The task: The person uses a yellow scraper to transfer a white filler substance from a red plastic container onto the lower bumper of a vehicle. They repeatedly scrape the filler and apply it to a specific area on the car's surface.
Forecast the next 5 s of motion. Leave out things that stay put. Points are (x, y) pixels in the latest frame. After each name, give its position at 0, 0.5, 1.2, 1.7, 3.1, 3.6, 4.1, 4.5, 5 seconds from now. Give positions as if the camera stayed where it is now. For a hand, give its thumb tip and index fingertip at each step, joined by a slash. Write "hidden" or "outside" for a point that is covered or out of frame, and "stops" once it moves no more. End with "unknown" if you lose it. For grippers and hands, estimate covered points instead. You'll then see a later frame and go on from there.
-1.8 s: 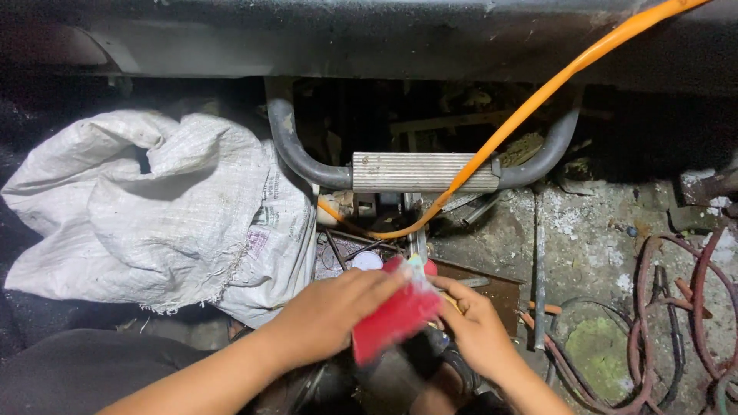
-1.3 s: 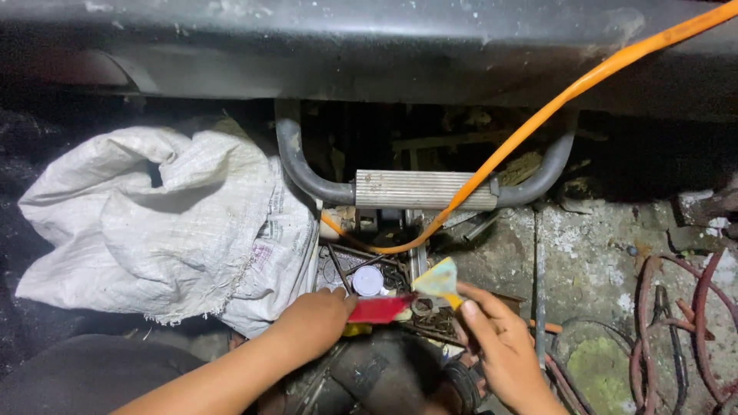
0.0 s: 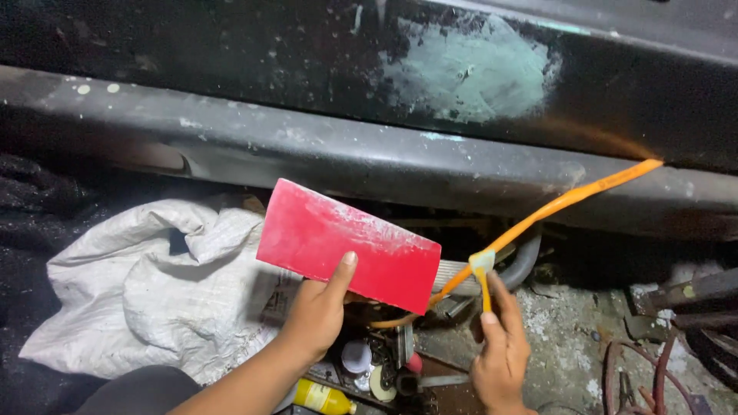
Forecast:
red rectangular plastic spreader: (348, 247) (346, 227) (350, 211) (352, 215) (380, 306) (385, 325) (374, 305) (380, 325) (389, 344)
small yellow scraper: (483, 272) (468, 113) (463, 102) (470, 92) (447, 351) (438, 352) (437, 336) (434, 332) (452, 324)
left hand: (351, 256)/(374, 268) (347, 233)/(360, 227) (354, 218)/(362, 210) (357, 222)/(369, 218) (382, 292)/(383, 288) (389, 309)/(390, 311) (376, 304)/(380, 313) (389, 329)/(392, 328) (391, 331)/(395, 335)
right hand: (492, 315)/(492, 277) (455, 159)/(478, 123) (449, 142)/(471, 109) (455, 126)/(480, 98) (465, 355)/(452, 352) (456, 355)/(444, 353) (458, 344)/(443, 340) (452, 341)/(439, 338) (469, 349)/(464, 328)

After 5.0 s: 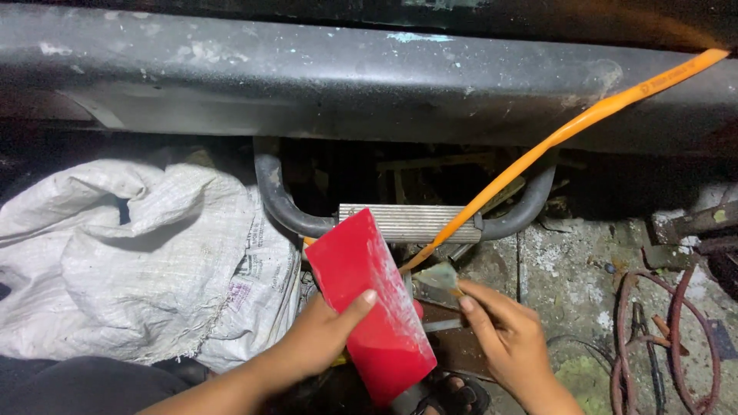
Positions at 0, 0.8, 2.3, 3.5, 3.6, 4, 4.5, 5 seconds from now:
red rectangular plastic spreader: (371, 307) (336, 264) (339, 267) (358, 296) (360, 298) (376, 327) (369, 317) (340, 277)
small yellow scraper: (445, 280) (436, 292) (436, 294) (422, 296) (420, 298) (417, 294) (411, 296) (430, 288)
left hand: (372, 294)/(380, 295) (345, 274)/(355, 267) (342, 272)/(352, 264) (367, 300)/(371, 296) (366, 299)/(371, 295) (380, 317)/(390, 315) (366, 294)/(377, 294) (358, 290)/(363, 289)
right hand: (465, 307)/(459, 283) (458, 301)/(445, 297) (457, 304)/(446, 292) (441, 306)/(430, 300) (438, 308)/(427, 303) (436, 307)/(428, 299) (437, 319)/(426, 291) (452, 305)/(439, 291)

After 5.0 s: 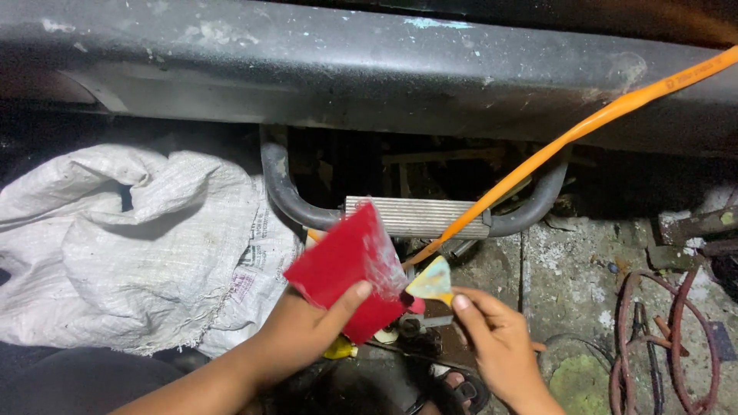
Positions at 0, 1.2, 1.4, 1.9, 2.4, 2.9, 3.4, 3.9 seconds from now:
red rectangular plastic spreader: (347, 272) (363, 295) (360, 288) (369, 303) (358, 283) (400, 275) (344, 253) (323, 237)
small yellow scraper: (437, 286) (438, 284) (445, 283) (439, 290) (449, 293) (463, 289) (431, 287) (418, 290)
left hand: (366, 286)/(370, 286) (362, 287)/(374, 283) (376, 312)/(389, 297) (358, 289)/(385, 289) (369, 296)/(373, 304) (341, 273)/(325, 209) (343, 251)/(353, 247) (332, 245)/(342, 235)
right hand: (459, 303)/(446, 289) (461, 306)/(455, 278) (470, 301)/(459, 289) (458, 313)/(449, 291) (448, 318)/(434, 301) (443, 320)/(436, 295) (446, 309)/(435, 289) (443, 323)/(437, 276)

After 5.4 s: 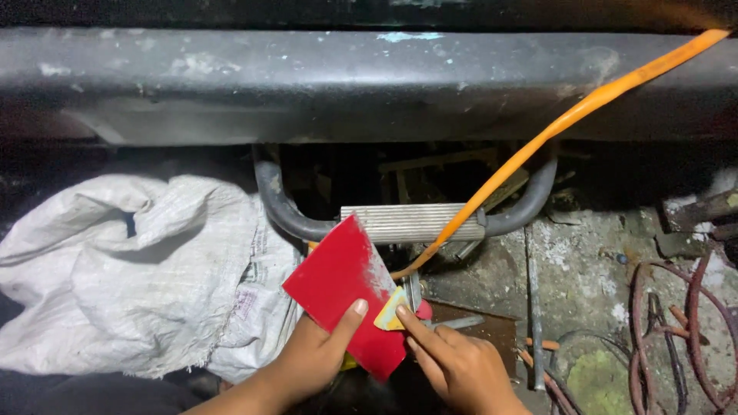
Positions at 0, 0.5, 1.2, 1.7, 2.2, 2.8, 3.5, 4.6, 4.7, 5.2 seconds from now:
red rectangular plastic spreader: (346, 295) (351, 301) (355, 308) (357, 315) (363, 317) (364, 320) (368, 325) (372, 328) (371, 328) (406, 379)
small yellow scraper: (395, 314) (394, 313) (395, 316) (395, 318) (396, 317) (396, 317) (398, 315) (401, 315) (402, 316) (419, 300)
left hand: (362, 305)/(372, 294) (368, 309)/(379, 302) (372, 318)/(384, 314) (371, 324)/(384, 317) (377, 327)/(386, 315) (379, 328)/(391, 324) (386, 340)/(402, 319) (397, 363)/(409, 327) (398, 366)/(410, 330) (414, 401)/(408, 398)
right hand: (416, 349)/(405, 311) (413, 344)/(402, 311) (413, 346)/(402, 313) (412, 349)/(400, 315) (413, 347)/(401, 313) (413, 345)/(402, 313) (415, 343)/(405, 309) (419, 346)/(411, 308) (419, 347)/(412, 308) (440, 331)/(434, 292)

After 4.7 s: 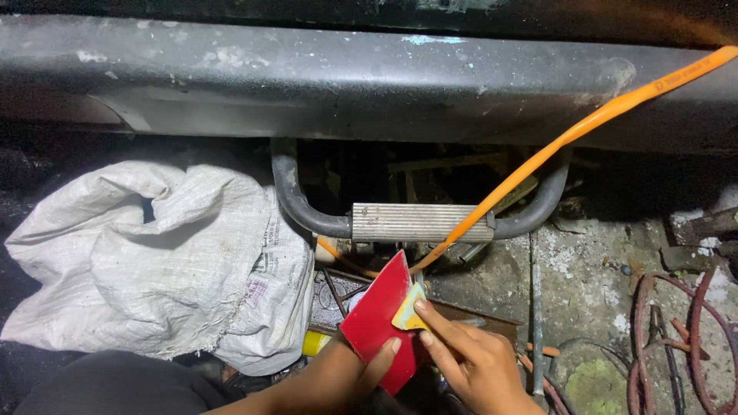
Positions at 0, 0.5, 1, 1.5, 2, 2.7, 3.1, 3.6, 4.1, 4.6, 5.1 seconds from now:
red rectangular plastic spreader: (382, 322) (413, 373) (371, 298) (385, 321) (376, 290) (345, 202) (347, 205) (356, 209) (340, 208) (350, 221) (352, 246)
small yellow scraper: (412, 311) (430, 296) (441, 290) (433, 291) (446, 273) (458, 146) outside outside outside (460, 249) (427, 289)
left hand: (407, 358)/(419, 325) (420, 394)/(413, 392) (381, 309)/(394, 306) (390, 338)/(401, 329) (379, 301)/(389, 291) (349, 215)/(367, 210) (351, 216)/(366, 226) (362, 217)/(372, 236) (346, 214)/(363, 221) (345, 218)/(359, 221) (361, 251)/(365, 244)
right hand: (426, 342)/(422, 304) (449, 326)/(445, 288) (458, 325)/(452, 286) (446, 324)/(445, 286) (461, 309)/(458, 268) (474, 183)/(468, 169) outside/(504, 27) (469, 4)/(505, 44) (541, 17)/(573, 70) (474, 280)/(475, 240) (447, 312)/(442, 277)

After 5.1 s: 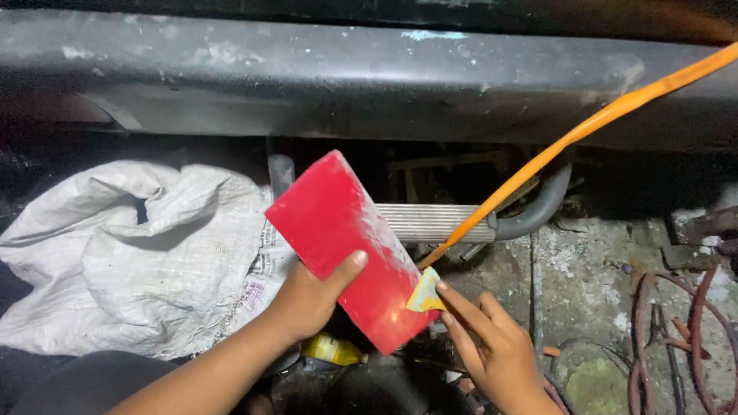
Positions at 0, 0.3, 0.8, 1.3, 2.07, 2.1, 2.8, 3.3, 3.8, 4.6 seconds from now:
red rectangular plastic spreader: (352, 251) (398, 332) (352, 265) (379, 307) (388, 327) (383, 318) (378, 308) (388, 324) (379, 301) (387, 318)
small yellow scraper: (429, 295) (448, 288) (442, 313) (434, 315) (457, 293) (455, 295) (425, 304) (427, 304) (457, 296) (441, 311)
left hand: (361, 257)/(365, 249) (407, 335)/(420, 324) (368, 278)/(372, 270) (394, 319)/(401, 307) (400, 331)/(407, 323) (397, 323)/(402, 320) (389, 313)/(401, 304) (398, 328)/(408, 319) (388, 306)/(399, 293) (399, 328)/(406, 319)
right hand: (449, 319)/(445, 283) (464, 317)/(463, 282) (460, 322)/(448, 333) (450, 322)/(440, 334) (471, 316)/(462, 305) (471, 317)/(462, 299) (444, 332)/(435, 302) (443, 331)/(438, 300) (476, 315)/(464, 310) (454, 320)/(449, 334)

